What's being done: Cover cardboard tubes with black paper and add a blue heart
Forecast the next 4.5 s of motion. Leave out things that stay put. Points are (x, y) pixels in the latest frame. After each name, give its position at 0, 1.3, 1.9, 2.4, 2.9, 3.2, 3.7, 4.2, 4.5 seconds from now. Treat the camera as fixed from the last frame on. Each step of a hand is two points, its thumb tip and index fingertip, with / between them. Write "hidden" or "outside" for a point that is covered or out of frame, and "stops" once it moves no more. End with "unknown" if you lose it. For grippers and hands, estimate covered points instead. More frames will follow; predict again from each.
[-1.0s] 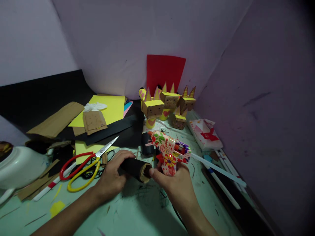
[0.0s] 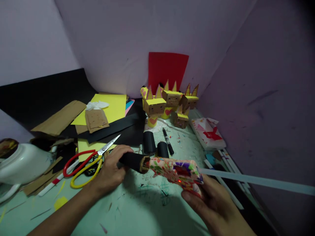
floral hot glue gun: (176, 172) (174, 172) (188, 154) (184, 165) (177, 172) (172, 176) stops
long black paper-covered tube: (133, 161) (135, 163) (128, 157) (130, 161) (132, 164) stops
left hand: (125, 162)/(133, 154) (125, 163)/(134, 155) (134, 168)/(132, 153) (136, 172)/(138, 157) stops
right hand: (184, 193)/(179, 177) (181, 189)/(177, 175) (186, 170)/(188, 178) (180, 182)/(175, 170) unknown

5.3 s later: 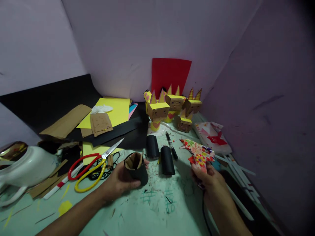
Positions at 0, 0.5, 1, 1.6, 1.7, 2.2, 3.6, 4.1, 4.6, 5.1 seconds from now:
floral hot glue gun: (198, 153) (187, 146) (187, 149) stops
long black paper-covered tube: (137, 169) (136, 162) (144, 170) (146, 172) (145, 171) (142, 172) (142, 172) (144, 176) (148, 168) (140, 172)
left hand: (142, 184)/(143, 162) (137, 171)/(138, 153) (139, 179)/(147, 159) (150, 187)/(151, 170) (150, 186)/(151, 168) (147, 183)/(147, 164) (136, 180)/(140, 166) (136, 181)/(142, 166) (122, 154)/(130, 147) (128, 154)/(132, 161)
right hand: (190, 164)/(191, 160) (185, 153)/(184, 153) (167, 172)/(170, 146) (142, 188)/(144, 159) (144, 190)/(147, 155) (148, 183)/(152, 158) (176, 170)/(174, 167) (166, 178)/(159, 175) (168, 175)/(160, 170) (167, 171)/(142, 182)

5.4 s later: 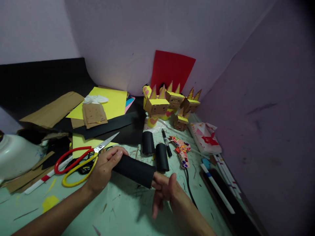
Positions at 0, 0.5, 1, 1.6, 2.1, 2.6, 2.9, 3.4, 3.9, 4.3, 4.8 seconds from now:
long black paper-covered tube: (134, 170) (137, 173) (132, 181) (133, 179) (117, 145) (127, 140) (141, 143) (132, 135) (135, 140) stops
short black paper-covered tube: (148, 143) (148, 143) (148, 143) (148, 143) (148, 143) (148, 143) (148, 143) (148, 143) (147, 139) (143, 156) (143, 167)
short black paper-covered tube: (162, 157) (162, 157) (162, 157) (162, 157) (162, 157) (169, 153) (173, 152) (169, 154) (171, 156) (167, 163) (158, 171)
left hand: (123, 150)/(127, 157) (125, 171)/(128, 165) (122, 179)/(140, 171) (128, 180)/(137, 174) (128, 147)/(123, 142) unknown
right hand: (173, 171)/(136, 178) (174, 189)/(141, 182) (146, 223)/(140, 179) (155, 220)/(141, 179) (163, 158)/(169, 151) (165, 151)/(167, 144) (169, 151)/(170, 145) (163, 153)/(166, 147) (165, 154)/(169, 148) (157, 170)/(162, 156) (151, 183)/(151, 168)

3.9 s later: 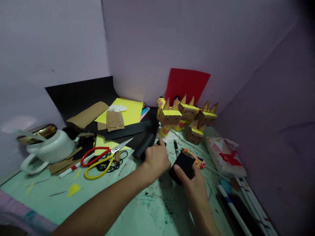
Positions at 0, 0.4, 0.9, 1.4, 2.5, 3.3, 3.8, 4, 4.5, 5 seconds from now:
short black paper-covered tube: (158, 147) (153, 162) (153, 174) (152, 172) (151, 171) (151, 171) (149, 169) stops
short black paper-covered tube: (182, 168) (177, 174) (168, 181) (167, 180) (164, 181) (167, 184) (166, 182) (166, 182) (166, 181) (168, 177)
left hand: (167, 156)/(161, 140) (158, 176)/(160, 157) (155, 194)/(158, 175) (157, 195)/(159, 171) (159, 175)/(155, 177) (153, 192)/(156, 179) (154, 190)/(154, 179) unknown
right hand: (175, 164)/(180, 159) (166, 178)/(172, 165) (159, 192)/(161, 177) (159, 195)/(160, 173) (164, 183)/(159, 185) (159, 198)/(160, 182) (160, 197)/(160, 181) (161, 197)/(160, 181) (161, 198)/(160, 183) (163, 189)/(164, 176)

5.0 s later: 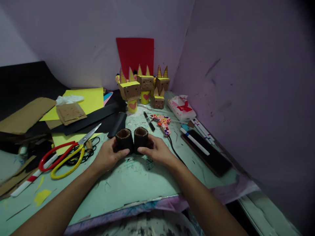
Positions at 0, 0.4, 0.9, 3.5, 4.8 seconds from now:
short black paper-covered tube: (125, 141) (123, 144) (127, 145) (121, 148) (116, 148)
short black paper-covered tube: (141, 140) (139, 128) (134, 127) stops
left hand: (132, 150)/(128, 140) (127, 151)/(130, 140) (132, 158)/(135, 151) (105, 139)/(110, 142) (107, 141)/(109, 141)
right hand: (138, 149)/(137, 141) (137, 135)/(140, 123) (126, 141)/(122, 137) (121, 131)/(106, 145) (111, 142)/(108, 146)

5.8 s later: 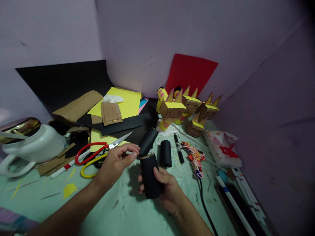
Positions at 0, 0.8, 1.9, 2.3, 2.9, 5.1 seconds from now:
short black paper-covered tube: (151, 176) (151, 183) (153, 180) (169, 183) (167, 181) (166, 177)
red and yellow scissors: (102, 151) (102, 151) (99, 144) (116, 159) (132, 183) (131, 189)
left hand: (138, 153)/(139, 155) (136, 157)/(138, 154) (95, 148)/(98, 133) (127, 152)/(126, 148) (118, 189)/(136, 171) (136, 183)/(137, 176)
right hand: (153, 170)/(142, 171) (151, 174)/(140, 172) (149, 175)/(145, 168) (165, 182)/(160, 171) (157, 189)/(160, 182) (153, 182)/(158, 167)

